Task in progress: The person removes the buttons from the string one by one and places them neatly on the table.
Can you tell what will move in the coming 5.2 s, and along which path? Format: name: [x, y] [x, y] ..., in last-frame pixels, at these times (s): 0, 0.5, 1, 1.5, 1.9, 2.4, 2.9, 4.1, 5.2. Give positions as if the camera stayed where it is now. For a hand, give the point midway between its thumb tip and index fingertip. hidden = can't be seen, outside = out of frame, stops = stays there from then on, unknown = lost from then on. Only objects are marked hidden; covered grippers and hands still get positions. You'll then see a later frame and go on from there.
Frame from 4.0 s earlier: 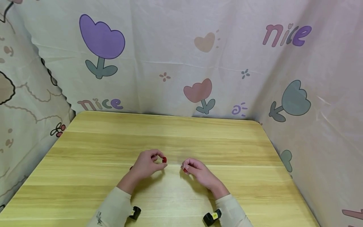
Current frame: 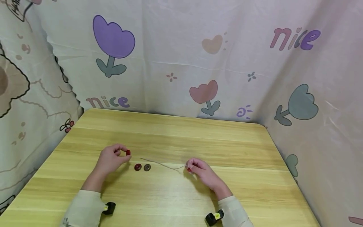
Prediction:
red button: [128, 153] [127, 160] [128, 165] [128, 166] [128, 166] hidden hidden [128, 166] [128, 166]
thin string: [164, 165] [164, 165] [164, 165] [164, 165] [164, 165] [163, 165] [164, 165] [173, 168] [181, 166]
left hand: [123, 155] [122, 163] [123, 168] [123, 170] [124, 169] [131, 163] [142, 161] [164, 166] [179, 170]

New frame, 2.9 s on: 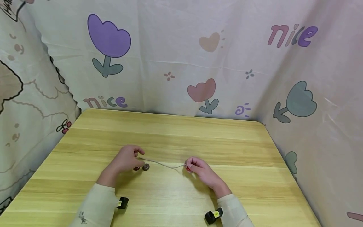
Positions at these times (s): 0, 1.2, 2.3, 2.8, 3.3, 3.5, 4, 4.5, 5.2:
beige button: [185, 164] [186, 164] [186, 165] [186, 164] [186, 164] [185, 164] [182, 162] [175, 161] [165, 157]
thin string: [162, 165] [171, 167] [179, 165] [146, 159] [150, 161] [150, 161] [149, 161] [180, 163] [173, 160]
left hand: [140, 161] [162, 165] [177, 169] [177, 166] [184, 168] [184, 167] [179, 166] [173, 164] [162, 161]

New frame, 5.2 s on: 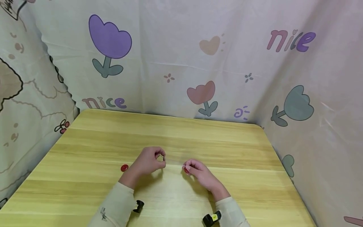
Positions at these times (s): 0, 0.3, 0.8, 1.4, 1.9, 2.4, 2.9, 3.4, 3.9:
beige button: [164, 158] [160, 157] [152, 155] [144, 153] [138, 152] [131, 153] [124, 155] [118, 161] [115, 165]
thin string: [172, 161] [169, 161] [165, 159] [164, 159] [161, 158] [159, 159] [160, 166] stops
left hand: [161, 162] [156, 160] [148, 158] [139, 157] [133, 156] [127, 156] [120, 157] [115, 165] [112, 169]

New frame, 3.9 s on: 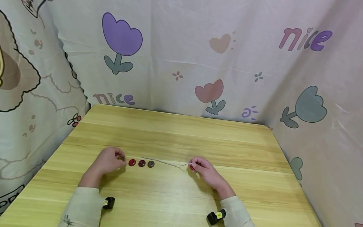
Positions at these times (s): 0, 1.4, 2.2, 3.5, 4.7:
thin string: [167, 163] [166, 163] [167, 163] [184, 164] [151, 159]
left hand: [120, 163] [122, 157] [141, 155] [178, 164] [184, 165]

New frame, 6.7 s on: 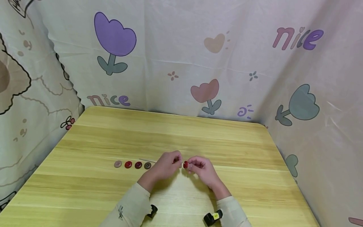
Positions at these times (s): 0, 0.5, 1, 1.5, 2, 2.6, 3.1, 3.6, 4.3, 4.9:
red button: [185, 165] [185, 164] [184, 165] [185, 163] [184, 162] [179, 159] [174, 157] [169, 156] [163, 153] [158, 152]
thin string: [149, 160] [150, 161] [151, 161] [152, 162] [151, 161] [183, 162] [181, 161] [178, 160] [175, 158] [171, 157]
left hand: [178, 164] [177, 165] [179, 166] [184, 167] [182, 167] [177, 163] [171, 162] [167, 160] [160, 157] [154, 156]

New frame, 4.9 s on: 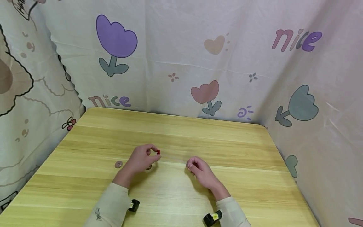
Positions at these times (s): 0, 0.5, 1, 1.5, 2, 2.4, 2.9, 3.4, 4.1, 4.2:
red button: [158, 152] [154, 151] [149, 150] [144, 149] [140, 148] [137, 148] [134, 147] [129, 146] [133, 154] [136, 156]
thin string: [171, 158] [170, 156] [168, 157] [165, 156] [164, 156] [162, 155] [162, 155] [160, 155] [162, 161] [163, 161]
left hand: [155, 156] [151, 155] [146, 154] [141, 153] [136, 151] [133, 151] [130, 150] [126, 148] [130, 157] [132, 160]

